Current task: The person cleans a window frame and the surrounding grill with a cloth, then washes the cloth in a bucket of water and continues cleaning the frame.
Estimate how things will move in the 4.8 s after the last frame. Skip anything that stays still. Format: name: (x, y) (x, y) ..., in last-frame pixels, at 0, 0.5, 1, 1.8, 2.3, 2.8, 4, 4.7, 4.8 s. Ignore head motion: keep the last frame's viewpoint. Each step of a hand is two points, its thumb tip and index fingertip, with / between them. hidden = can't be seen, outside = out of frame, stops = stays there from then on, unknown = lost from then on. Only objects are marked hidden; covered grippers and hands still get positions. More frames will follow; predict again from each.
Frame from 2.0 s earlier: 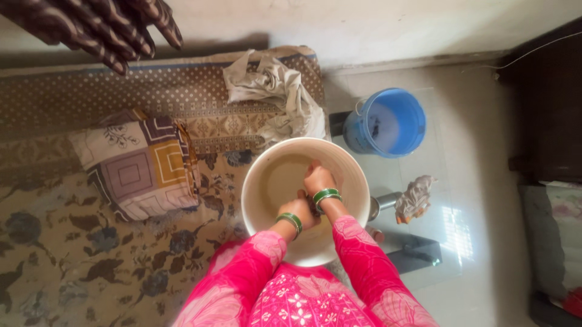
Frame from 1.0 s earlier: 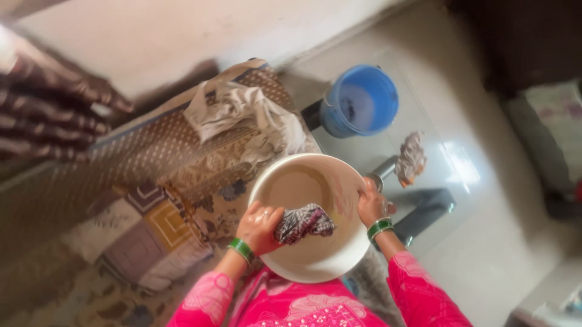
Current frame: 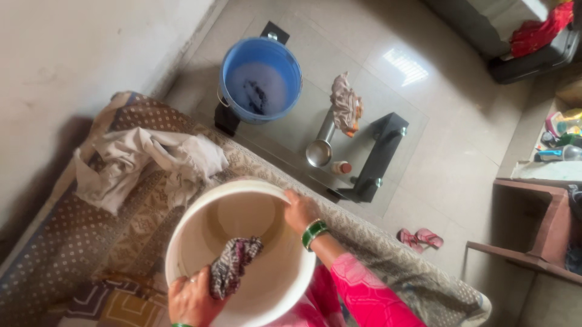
dark striped cleaning cloth: (234, 264) (232, 259) (232, 259) (237, 261) (139, 260) hidden hidden hidden hidden
white plastic bucket: (241, 253) (242, 248) (243, 249) (242, 250) (224, 231) hidden hidden hidden hidden
left hand: (232, 281)/(206, 263) (226, 283)/(205, 262) (228, 284)/(203, 263) (232, 294)/(209, 272) (94, 292)/(108, 265) unknown
right hand: (288, 201)/(285, 191) (284, 199)/(284, 192) (283, 199)/(284, 193) (286, 208)/(289, 191) (243, 184)/(258, 150) unknown

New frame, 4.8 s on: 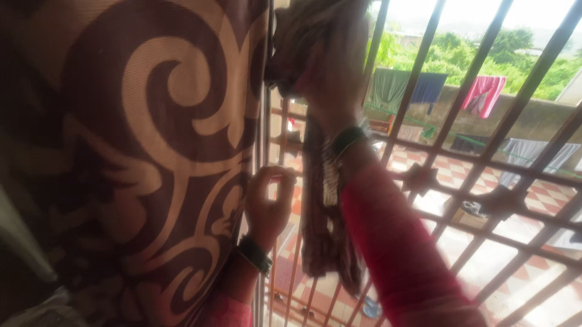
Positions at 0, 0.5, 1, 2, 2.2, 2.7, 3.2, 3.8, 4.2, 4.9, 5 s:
dark striped cleaning cloth: (323, 145) (304, 198) (335, 116) (374, 144) (356, 185) (414, 166) (409, 167) (481, 147) (484, 129) (509, 202) (505, 197)
left hand: (289, 176)/(289, 174) (291, 178)/(292, 176) (314, 158)/(312, 154) (340, 185)/(334, 175) (339, 205)/(333, 191) (402, 185)/(378, 150) (396, 202)/(380, 165) (480, 179)/(469, 130) (478, 164)/(469, 120) (487, 243)/(470, 182) (505, 208)/(488, 146)
right hand: (303, 62)/(321, 35) (305, 182)/(306, 158) (345, 85)/(360, 55) (376, 119)/(392, 95) (366, 181)/(374, 163) (420, 161)/(428, 161) (402, 183)/(418, 160) (490, 140)/(528, 111) (476, 150)/(514, 105) (528, 176)/(563, 158) (534, 148)/(571, 129)

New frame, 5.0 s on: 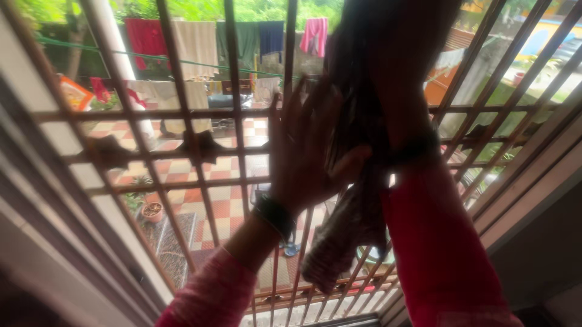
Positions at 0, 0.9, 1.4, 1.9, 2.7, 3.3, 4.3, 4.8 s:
dark striped cleaning cloth: (356, 136) (368, 184) (410, 153) (368, 194) (411, 142) (456, 150) (466, 159) (441, 221)
left hand: (361, 154)/(333, 97) (384, 179)/(365, 103) (367, 128)/(357, 88) (361, 122)/(358, 91) (371, 140)/(370, 104) (388, 162)/(382, 131) (386, 168)/(382, 139) (386, 164)/(381, 133)
right hand: (366, 85)/(386, 61) (363, 109)/(394, 80) (437, 68)/(471, 47) (356, 173)/(388, 146) (414, 100)/(461, 76) (483, 74)/(518, 55) (546, 57)/(557, 54) (451, 188)/(463, 180)

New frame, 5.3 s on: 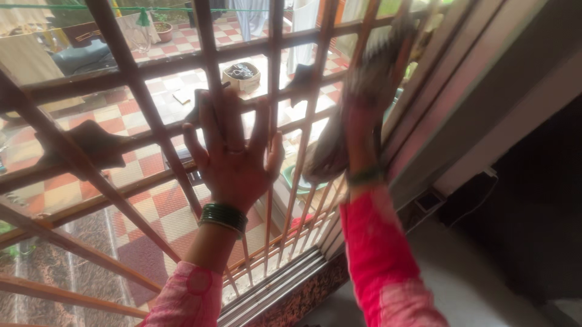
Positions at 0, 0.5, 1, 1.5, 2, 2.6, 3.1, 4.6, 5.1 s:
dark striped cleaning cloth: (359, 104) (329, 145) (301, 162) (299, 202) (281, 214) (333, 171) (340, 205) (248, 233) (218, 266)
left hand: (274, 133)/(260, 98) (275, 136)/(268, 103) (275, 138)/(267, 108) (264, 135)/(257, 112) (279, 151)/(261, 116) (275, 153)/(262, 123) (277, 172)/(261, 136) (163, 219)/(150, 200) (145, 211)/(103, 184)
right hand: (371, 47)/(406, 18) (331, 116)/(356, 92) (286, 128)/(324, 100) (289, 174)/(313, 151) (268, 178)/(280, 173) (319, 134)/(348, 112) (345, 169)/(369, 156) (225, 206)/(231, 180) (212, 251)/(222, 212)

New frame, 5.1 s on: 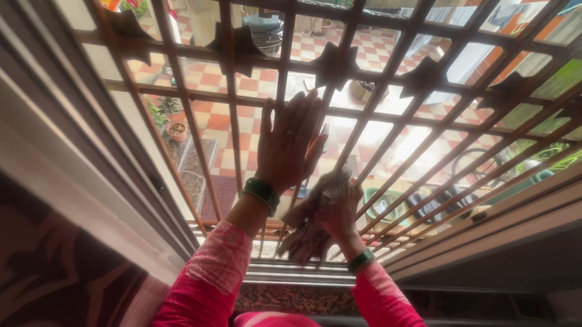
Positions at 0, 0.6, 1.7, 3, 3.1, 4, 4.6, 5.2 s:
dark striped cleaning cloth: (316, 213) (313, 168) (271, 183) (202, 170) (186, 135) (163, 215) (193, 181) (212, 225)
left hand: (322, 133)/(317, 98) (276, 146)/(275, 138) (259, 175)/(264, 166) (198, 193)/(183, 174) (180, 173)/(155, 153) (175, 250)/(168, 242) (204, 193)/(163, 169) (223, 208)/(216, 204)
right hand: (316, 200)/(343, 174) (296, 130)/(326, 104) (263, 171)/(267, 141) (209, 153)/(191, 134) (177, 108)/(171, 71) (159, 242)/(149, 212) (155, 106)/(146, 79) (195, 177)/(191, 163)

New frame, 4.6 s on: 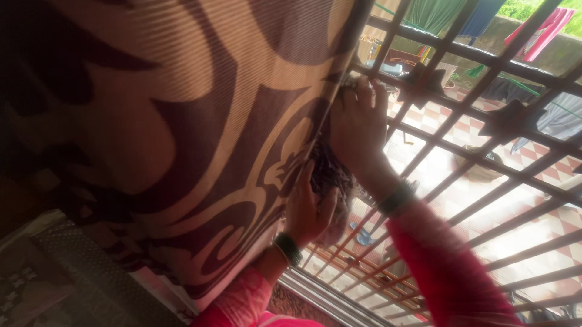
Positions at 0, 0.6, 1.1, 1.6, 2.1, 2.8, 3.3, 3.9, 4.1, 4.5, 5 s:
dark striped cleaning cloth: (331, 177) (308, 223) (345, 155) (302, 221) (312, 169) (290, 216) (364, 194) (372, 202) (355, 223) (339, 244) (483, 197)
left hand: (333, 190)/(309, 160) (319, 214)/(312, 209) (345, 181)/(331, 165) (304, 243)/(300, 227) (307, 208)/(309, 195) (287, 253)/(283, 245) (336, 213)/(332, 194) (362, 210)/(362, 196) (344, 237)/(342, 227) (327, 259)/(326, 234) (451, 214)/(446, 188)
right hand: (332, 113)/(338, 92) (319, 177)/(321, 165) (339, 110)/(371, 87) (305, 222)/(304, 215) (322, 170)/(327, 151) (291, 223)/(300, 211) (379, 208)/(395, 195) (371, 204)/(391, 196) (348, 222)/(367, 215) (345, 254)/(353, 245) (501, 209)/(526, 201)

